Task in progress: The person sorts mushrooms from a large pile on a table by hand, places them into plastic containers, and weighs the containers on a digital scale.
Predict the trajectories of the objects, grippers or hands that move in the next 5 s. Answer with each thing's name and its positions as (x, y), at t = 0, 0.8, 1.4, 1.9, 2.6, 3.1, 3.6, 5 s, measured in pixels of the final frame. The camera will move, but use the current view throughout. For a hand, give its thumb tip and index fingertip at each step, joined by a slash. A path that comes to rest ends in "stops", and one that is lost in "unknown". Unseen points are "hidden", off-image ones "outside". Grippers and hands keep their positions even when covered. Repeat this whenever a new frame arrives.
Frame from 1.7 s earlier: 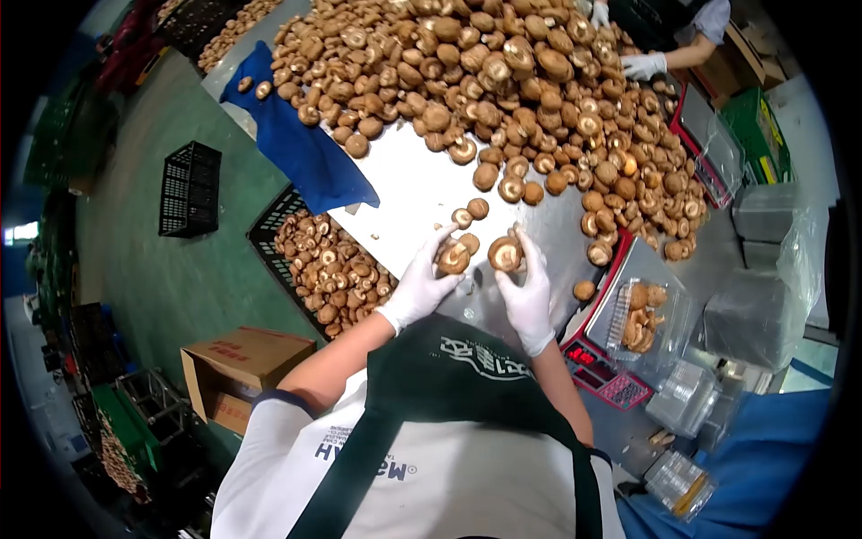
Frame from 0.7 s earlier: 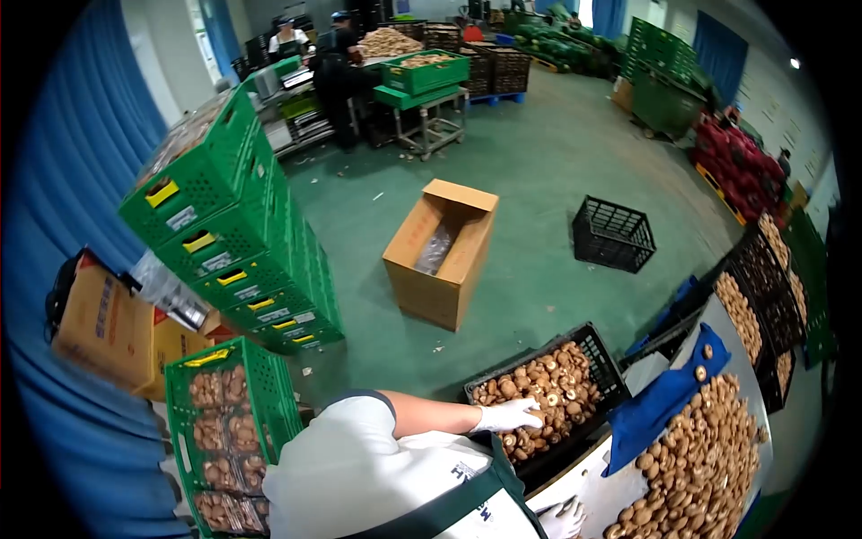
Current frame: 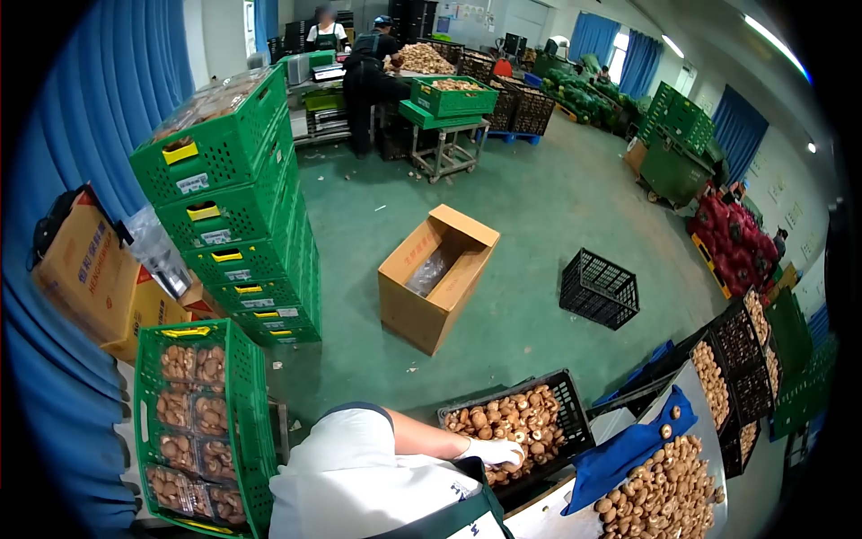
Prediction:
brown mushroom: (512, 461) (500, 461) (508, 490) (505, 511) (502, 534) (506, 538) outside hidden
brown mushroom: hidden hidden outside (516, 520) (512, 538) outside outside hidden
left hand: (521, 463)/(528, 461) (509, 461)/(511, 464) (519, 488)/(520, 490) (530, 507)/(525, 522) (525, 538)/outside (542, 536)/outside outside outside
right hand: (544, 503)/(560, 500) (556, 499)/(569, 496) outside outside outside outside outside outside

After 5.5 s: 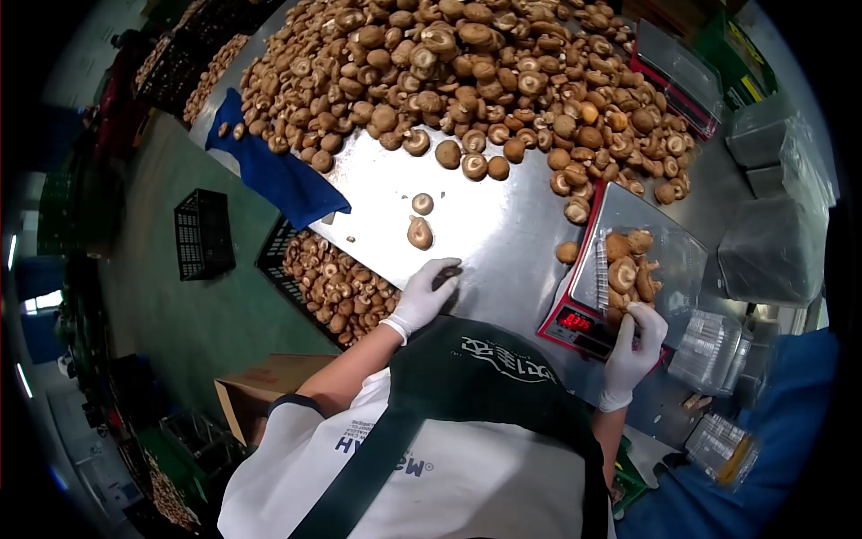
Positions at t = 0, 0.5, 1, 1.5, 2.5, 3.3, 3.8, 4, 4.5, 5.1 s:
oval brown mushroom: (420, 233) (420, 233) (420, 233) (420, 233) (420, 233) (420, 233) (331, 262) hidden hidden hidden
brown mushroom: (474, 166) (474, 166) (487, 184) (441, 215) (426, 210) (308, 272) hidden hidden hidden hidden
small brown mushroom: (498, 167) (498, 167) (518, 191) (486, 224) (449, 278) (455, 261) hidden hidden hidden hidden
brown mushroom: (448, 154) (448, 154) (448, 154) (448, 154) (453, 209) (328, 263) (272, 283) hidden hidden hidden
left hand: (455, 282)/(456, 263) (448, 186)/(447, 162) (480, 182)/(482, 169) (427, 210)/(433, 203) (429, 223)/(428, 197) (307, 272)/(315, 264) (254, 292)/(262, 285) (316, 277)/(331, 277) (493, 305)/(503, 289) (525, 272)/(530, 259)
right hand: (630, 317)/(631, 310) (503, 180)/(509, 156) (533, 187)/(509, 189) (492, 215)/(499, 201) (453, 209)/(454, 198) (440, 278)/(463, 231) (325, 271)/(328, 229) (328, 281)/(331, 243) (653, 255)/(666, 236) (692, 372)/(695, 354)

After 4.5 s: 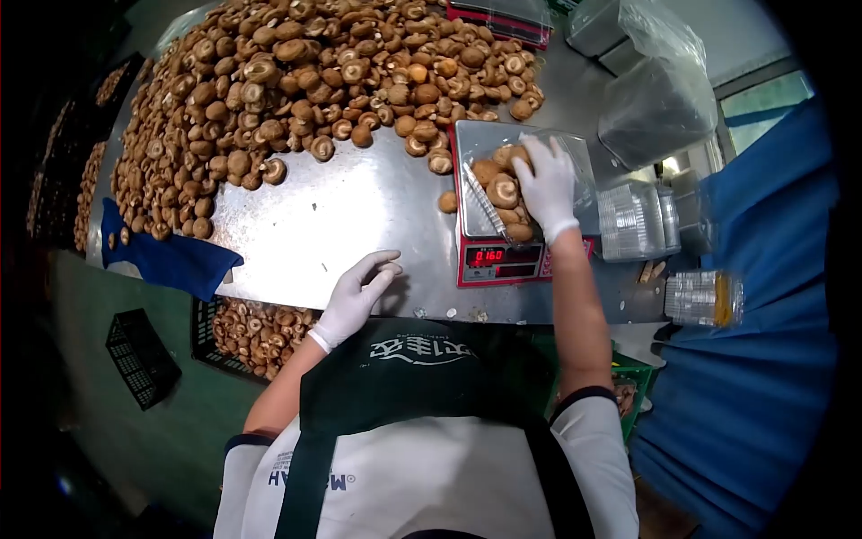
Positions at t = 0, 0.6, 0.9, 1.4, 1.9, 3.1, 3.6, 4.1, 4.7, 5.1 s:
clear plastic clamshell container: (505, 191) (505, 191) (505, 191) (518, 194) (516, 196) (529, 229) (628, 450) (628, 437) hidden hidden
clear plastic clamshell container: hidden hidden hidden hidden hidden hidden hidden hidden (628, 217) (678, 210)
left hand: (391, 274)/(396, 257) (405, 232)/(407, 219) (444, 178)/(441, 165) (467, 182)/(465, 186) (469, 205)/(464, 201) (505, 194)/(499, 193) (529, 345)/(543, 332) (502, 314)/(512, 296) (471, 286)/(472, 266) (406, 289)/(403, 271)
right hand: (522, 160)/(526, 138) (623, 243)/(618, 227) (609, 213)/(604, 207) (554, 250)/(576, 224) (555, 238)/(553, 232) (529, 264)/(535, 244) (615, 459)/(615, 473) (659, 360)/(673, 361) (628, 242)/(627, 243) (695, 223)/(687, 223)

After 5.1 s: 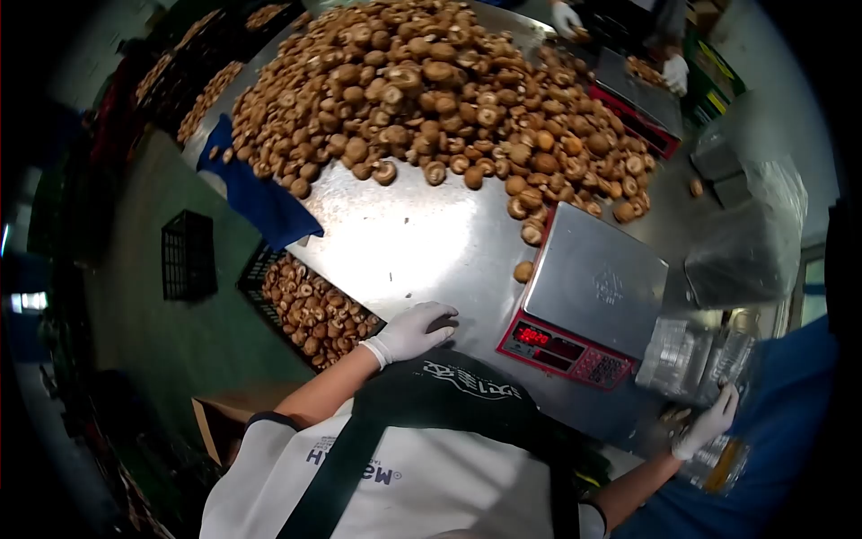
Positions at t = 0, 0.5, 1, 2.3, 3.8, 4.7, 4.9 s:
clear plastic clamshell container: (721, 367) (572, 299) (529, 261) stops
brown mushroom: hidden hidden hidden hidden (376, 267) (389, 281) (389, 281)
brown mushroom: hidden hidden hidden (377, 196) (369, 270) (371, 290) (314, 294)
left hand: (450, 331)/(455, 314) (382, 268)/(384, 252) (374, 101)/(362, 78) (381, 208)/(369, 192) (380, 283)/(378, 252) (368, 299)/(372, 277) (315, 304)/(310, 286)
right hand: (729, 385)/(722, 382) (619, 331)/(621, 308) (430, 71)/(436, 54) (378, 101)/(371, 81) (390, 281)/(386, 256) (390, 198)/(377, 184) (385, 186)/(383, 161)

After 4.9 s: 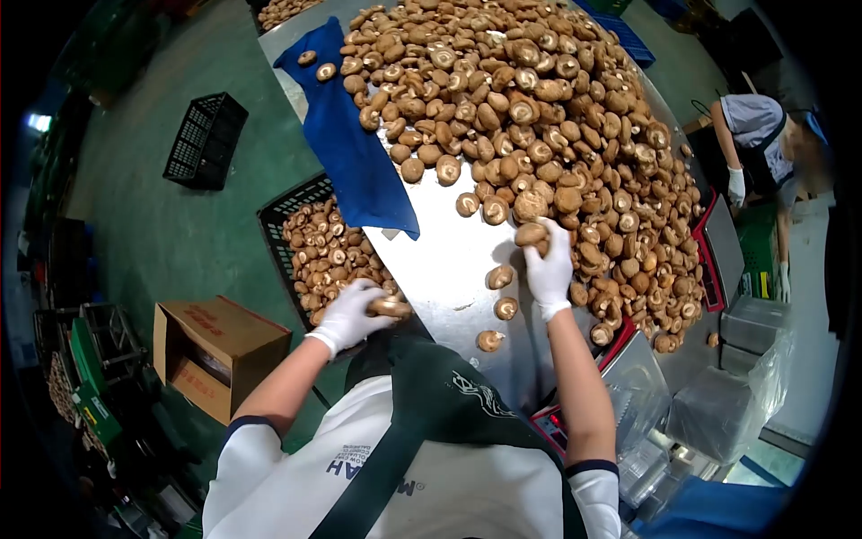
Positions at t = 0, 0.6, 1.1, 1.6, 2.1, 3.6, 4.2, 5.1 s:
brown mushroom: (489, 341) (490, 343) (491, 344) (510, 341) hidden hidden hidden hidden
large brown mushroom: (529, 206) (529, 206) (529, 206) (529, 206) (529, 206) (442, 311) hidden hidden
pair of brown mushrooms: hidden hidden hidden hidden hidden hidden (512, 167) (442, 253)
brown mushroom: hidden hidden hidden hidden hidden hidden (525, 184) (545, 239)
left hand: (389, 322)/(386, 295) (494, 219)/(506, 193) (374, 272)/(363, 244) (502, 284)/(513, 259) (367, 275)/(361, 246) (373, 267)/(370, 266) (501, 187)/(522, 157) (441, 224)/(467, 232)
right hand: (530, 245)/(543, 220) (441, 324)/(446, 298) (487, 349)/(511, 329) (511, 345)/(530, 326) (600, 263)/(618, 249) (461, 317)/(462, 302) (526, 196)/(535, 170) (571, 235)/(554, 217)

